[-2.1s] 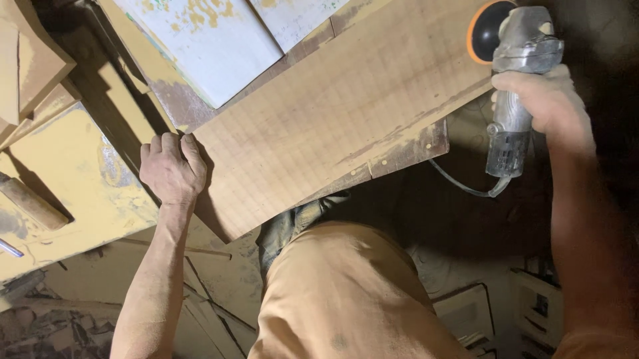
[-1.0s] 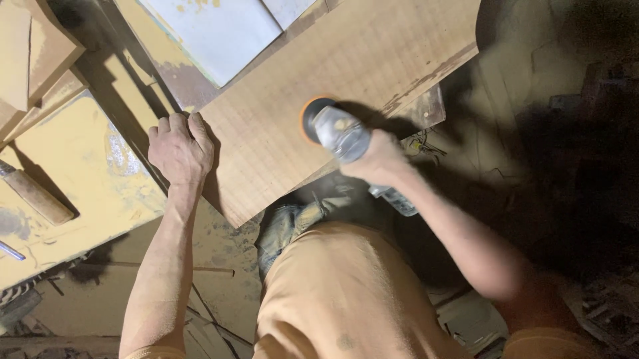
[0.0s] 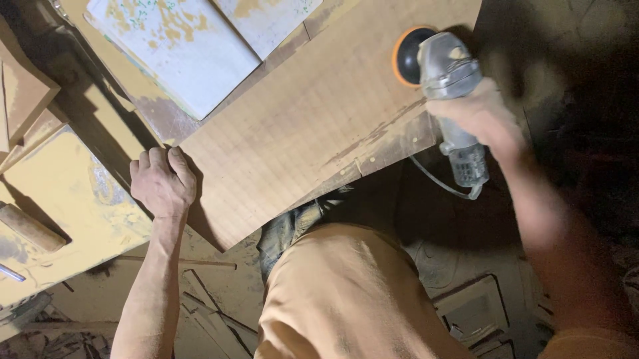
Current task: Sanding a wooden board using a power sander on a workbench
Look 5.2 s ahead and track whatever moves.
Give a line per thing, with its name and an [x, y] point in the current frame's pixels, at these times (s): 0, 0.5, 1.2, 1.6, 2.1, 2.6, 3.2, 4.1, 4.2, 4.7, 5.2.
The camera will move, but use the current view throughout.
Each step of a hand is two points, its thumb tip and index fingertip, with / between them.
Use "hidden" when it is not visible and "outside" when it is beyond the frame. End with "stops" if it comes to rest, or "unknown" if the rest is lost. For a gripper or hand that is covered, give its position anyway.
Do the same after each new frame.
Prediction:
gray power sander with orange disc: [451, 98] [500, 68] [437, 134] [384, 168] [314, 210] [390, 171] [565, 95] [472, 120] [482, 120] [354, 180] [270, 241]
left hand: [175, 151]/[168, 160] [172, 149]/[169, 161] [175, 150]/[168, 159] [176, 146]/[167, 157] [177, 144]/[170, 152] [170, 147]/[168, 162] [333, 158]/[306, 124] [434, 188]/[428, 172] [466, 187]/[460, 170] [405, 213]/[406, 179] [385, 206]/[382, 186]
right hand: [421, 116]/[443, 99] [481, 77]/[481, 74] [410, 146]/[432, 133] [361, 186]/[380, 168] [310, 230]/[322, 207] [376, 189]/[381, 180] [538, 93]/[545, 92] [451, 147]/[465, 138] [457, 140]/[473, 128] [347, 206]/[357, 174] [268, 262]/[273, 228]

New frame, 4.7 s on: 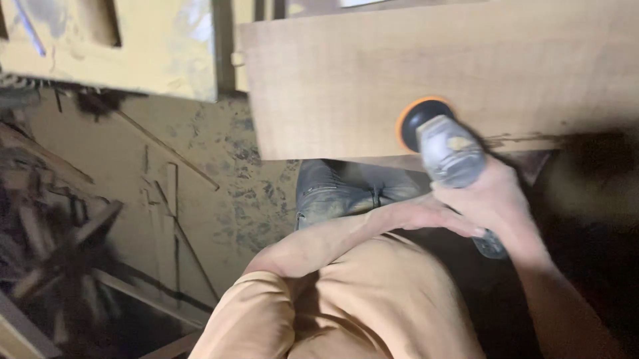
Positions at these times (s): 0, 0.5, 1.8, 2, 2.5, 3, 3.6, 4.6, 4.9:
gray power sander with orange disc: [456, 169] [327, 175] [510, 165] [596, 173] [505, 155] [340, 139] [335, 121] [382, 92] [286, 96]
left hand: [471, 233]/[479, 203] [420, 216]/[427, 198] [508, 237]/[511, 230] [478, 215]/[480, 199] [268, 131]/[274, 129] [271, 130]/[283, 126] [272, 130]/[285, 127] [269, 130]/[282, 129] [267, 128]/[279, 128]
right hand: [434, 189]/[457, 165] [312, 194]/[337, 165] [481, 176]/[492, 171] [562, 173]/[575, 168] [478, 158]/[500, 124] [309, 156]/[347, 135] [306, 142]/[339, 128] [343, 113]/[409, 97] [271, 125]/[300, 105]

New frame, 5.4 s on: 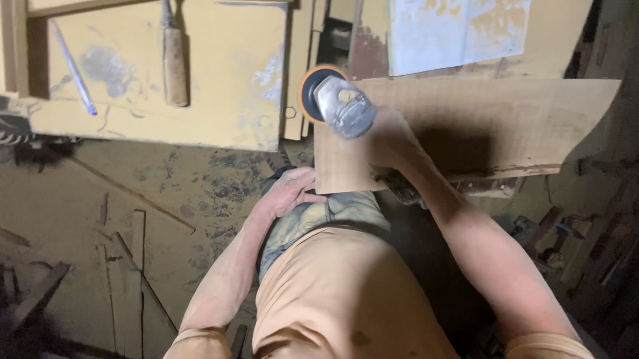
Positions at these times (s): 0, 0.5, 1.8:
gray power sander with orange disc: [357, 125] [434, 127] [350, 162]
long wooden board with curved end: [457, 130] [452, 133] [452, 143]
left hand: [318, 172]/[328, 176] [317, 172]/[324, 180] [330, 219]/[326, 217]
right hand: [364, 139]/[365, 132] [419, 132]/[427, 136] [336, 179]/[348, 170]

